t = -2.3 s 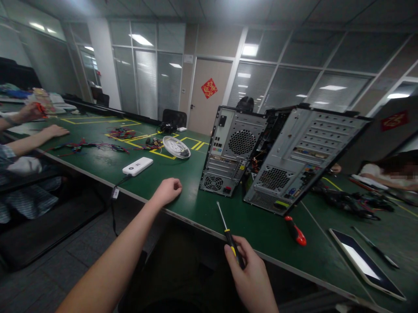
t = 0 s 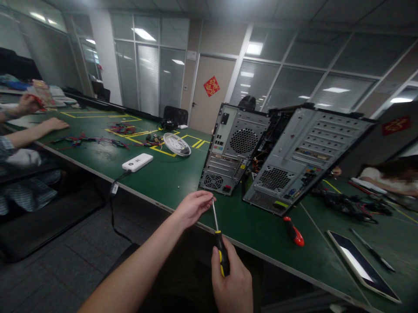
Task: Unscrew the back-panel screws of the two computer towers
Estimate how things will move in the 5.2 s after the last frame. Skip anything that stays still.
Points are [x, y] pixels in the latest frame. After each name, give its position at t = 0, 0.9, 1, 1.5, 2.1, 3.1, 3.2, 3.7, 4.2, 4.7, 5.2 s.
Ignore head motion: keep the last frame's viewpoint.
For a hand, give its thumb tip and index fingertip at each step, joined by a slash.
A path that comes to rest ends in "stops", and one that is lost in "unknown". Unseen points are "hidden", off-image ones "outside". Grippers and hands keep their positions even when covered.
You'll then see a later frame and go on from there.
yellow and black screwdriver: [219, 241] [220, 240] [224, 239] [231, 226] [227, 225] stops
small silver screw: [214, 199] [215, 198] [217, 197] [227, 195] hidden hidden hidden hidden hidden hidden hidden
left hand: [214, 195]/[212, 195] [213, 194]/[213, 195] [214, 193]/[213, 195] [232, 209]/[228, 213] [228, 206]/[228, 212] stops
right hand: [217, 250]/[218, 236] [217, 250]/[218, 236] [220, 248]/[222, 235] [229, 229]/[229, 226] [224, 232]/[226, 221] [225, 234]/[225, 226] [225, 233]/[226, 226] [225, 232]/[225, 226] [224, 230]/[225, 225] [225, 238]/[224, 226] [222, 236]/[223, 226]

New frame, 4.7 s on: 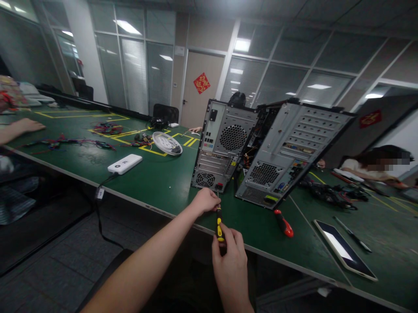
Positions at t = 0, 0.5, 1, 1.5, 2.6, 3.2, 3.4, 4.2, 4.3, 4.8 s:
left hand: [220, 201]/[220, 206] [218, 203]/[221, 206] [219, 202]/[220, 205] [219, 200]/[219, 204] [191, 164]/[191, 166] [207, 173]/[200, 161] [209, 178]/[200, 161] stops
right hand: [219, 236]/[217, 223] [216, 233]/[217, 224] [216, 234]/[216, 223] [218, 235]/[215, 223] [218, 233]/[212, 223] [221, 236]/[213, 225] [221, 237]/[213, 226] [218, 234]/[214, 225] [218, 234]/[212, 226] [220, 240]/[211, 230]

